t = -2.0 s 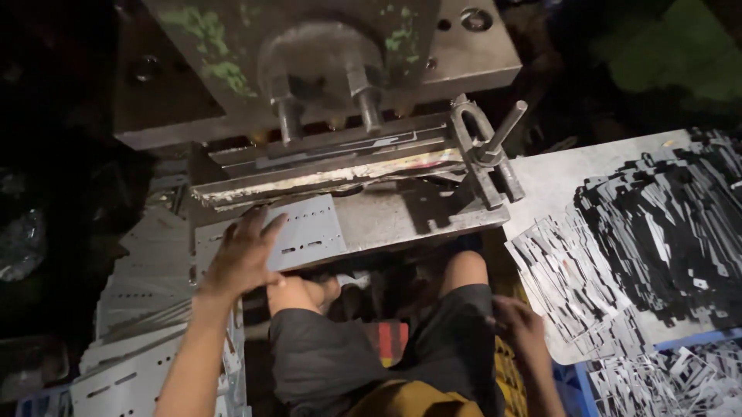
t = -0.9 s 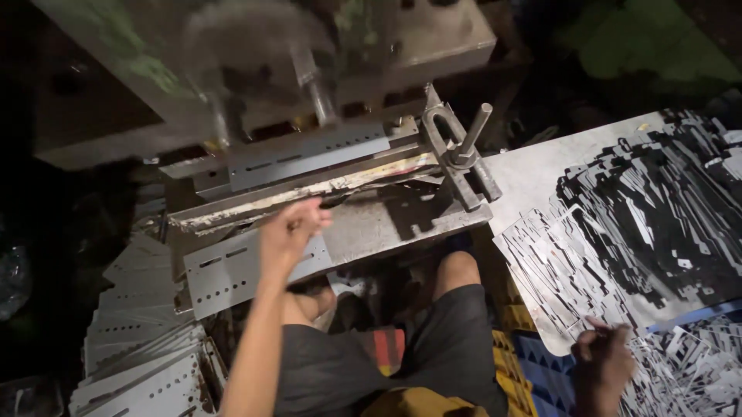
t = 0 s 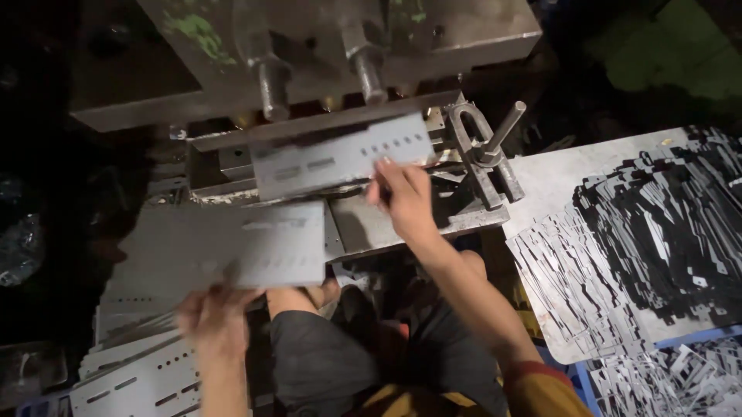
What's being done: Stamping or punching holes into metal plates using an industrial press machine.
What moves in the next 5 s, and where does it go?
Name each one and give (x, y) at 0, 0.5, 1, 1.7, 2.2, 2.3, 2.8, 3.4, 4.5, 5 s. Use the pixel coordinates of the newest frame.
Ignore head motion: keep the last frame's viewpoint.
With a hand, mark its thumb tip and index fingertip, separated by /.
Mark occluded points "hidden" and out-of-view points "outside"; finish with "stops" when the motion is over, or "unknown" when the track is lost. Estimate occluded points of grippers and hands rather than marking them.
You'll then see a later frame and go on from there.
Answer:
grey perforated metal plate: (342, 156) (439, 323) (312, 265) (340, 152) (338, 149) (335, 150) (569, 275) hidden hidden hidden
grey perforated metal plate: (226, 246) (333, 154) (336, 144) (426, 326) (318, 270) (288, 250) (333, 157) (335, 158) hidden hidden
grey perforated metal plate: hidden (275, 244) (275, 244) (275, 244) (275, 244) (275, 244) (275, 244) (206, 264) (338, 158) (324, 163)
left hand: (208, 288)/(226, 291) (373, 218)/(399, 227) (269, 286)/(276, 255) (388, 220)/(409, 228) (282, 283)/(290, 257) (258, 277)/(259, 247) (333, 171)/(337, 184) (169, 304)/(213, 287) (360, 312)/(369, 315) (282, 280)/(296, 277)
right hand: (383, 161)/(372, 191) (501, 331)/(483, 336) (375, 155)/(359, 154) (487, 326)/(476, 331) (385, 146)/(367, 150) (382, 142)/(366, 150) (624, 316)/(596, 318) (394, 211)/(383, 204) (416, 279)/(406, 281) (341, 179)/(331, 190)

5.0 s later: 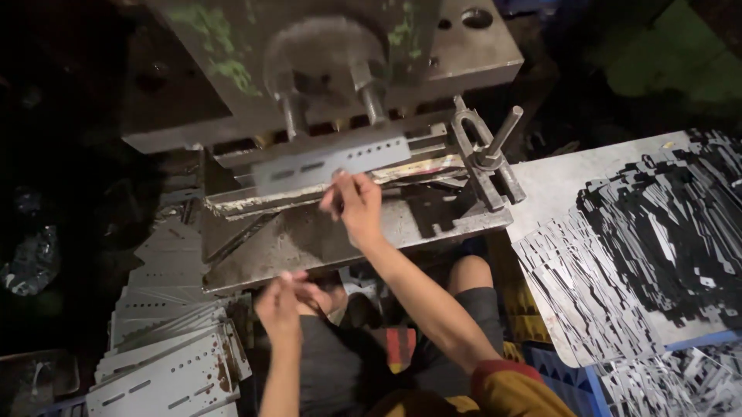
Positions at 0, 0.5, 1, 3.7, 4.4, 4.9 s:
bundle of thin scrap frames: (580, 287) (580, 287) (580, 287) (580, 287) (594, 311) (573, 347)
left hand: (291, 279)/(305, 276) (321, 208)/(328, 183) (325, 163)/(336, 171) (475, 306)/(479, 299) (550, 306)/(540, 260) unknown
right hand: (348, 177)/(339, 188) (436, 200)/(395, 203) (448, 268)/(425, 275) (593, 383)/(585, 377) (627, 359)/(616, 359) (602, 401)/(613, 397)

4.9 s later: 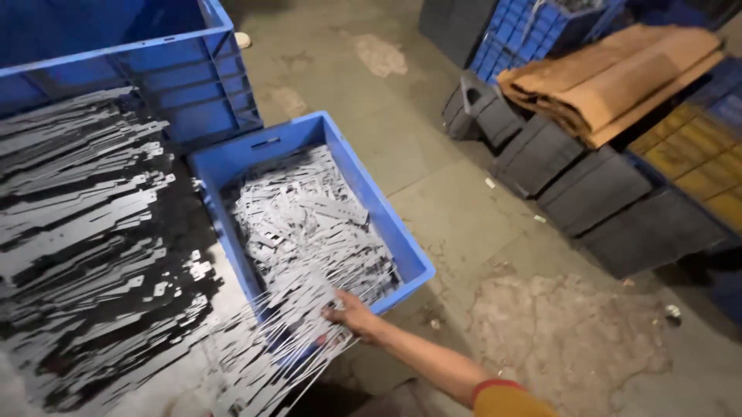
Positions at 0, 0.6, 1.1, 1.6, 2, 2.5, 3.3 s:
bundle of thin scrap frames: (284, 342) (291, 152) (304, 237) (304, 237) hidden hidden hidden
right hand: (328, 301)/(324, 289) (358, 160)/(357, 152) (322, 278)/(321, 262) outside outside outside outside

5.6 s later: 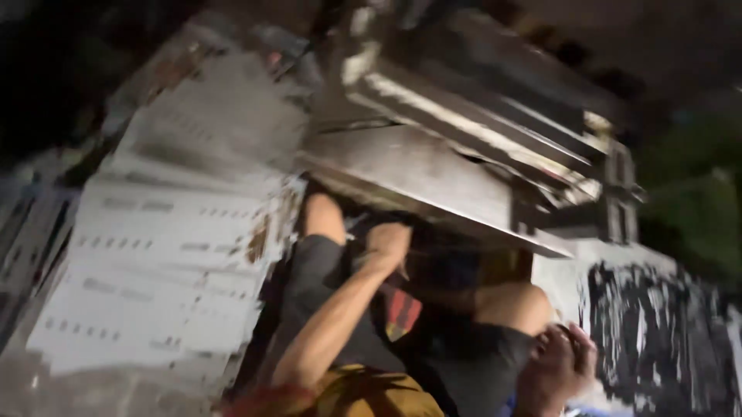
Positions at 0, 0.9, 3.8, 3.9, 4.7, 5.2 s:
grey perforated metal plate: hidden (462, 204) (375, 163) stops
long metal tray with lip: hidden (643, 191) (612, 181) (618, 186) (632, 191) (641, 194)
left hand: (402, 240)/(399, 239) (392, 206)/(425, 196) unknown
right hand: (561, 339)/(573, 328) (485, 303)/(485, 296) (587, 192)/(588, 193) (599, 197)/(599, 197) (585, 197)/(584, 195) (623, 202)/(619, 205)

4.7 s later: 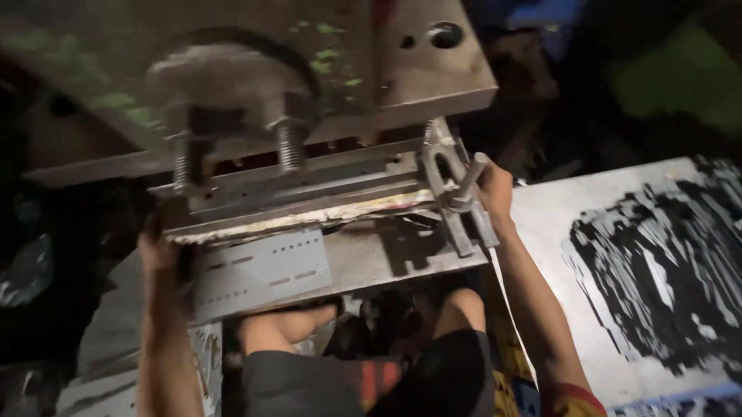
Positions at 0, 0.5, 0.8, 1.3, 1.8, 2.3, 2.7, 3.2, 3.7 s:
left hand: (171, 221)/(166, 207) (160, 229)/(157, 218) (157, 229)/(151, 223) (144, 234)/(140, 228) (130, 246)/(123, 236) (138, 248)/(138, 236) (143, 244)/(140, 233) (138, 246)/(136, 237) (133, 252)/(130, 237)
right hand: (479, 168)/(479, 165) (501, 155)/(503, 158) (469, 172)/(477, 140) (440, 171)/(423, 158) (464, 176)/(442, 160) (450, 177)/(429, 160) (473, 173)/(460, 164) (494, 176)/(464, 145) (472, 185)/(435, 154)

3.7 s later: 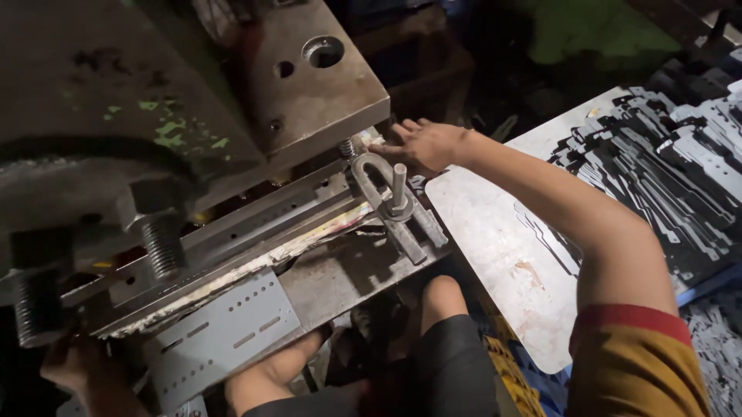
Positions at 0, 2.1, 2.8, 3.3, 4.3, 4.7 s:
bunch of stamped metal strips: hidden (498, 226) (318, 292) (281, 294) (343, 332) (363, 316)
bunch of stamped metal strips: hidden hidden (312, 306) (283, 301) (343, 334) (364, 319)
right hand: (415, 170)/(371, 147) (540, 288)/(533, 255) (396, 313)/(359, 292) (344, 305)/(314, 241) (336, 321)/(333, 314) (325, 361)/(326, 341)

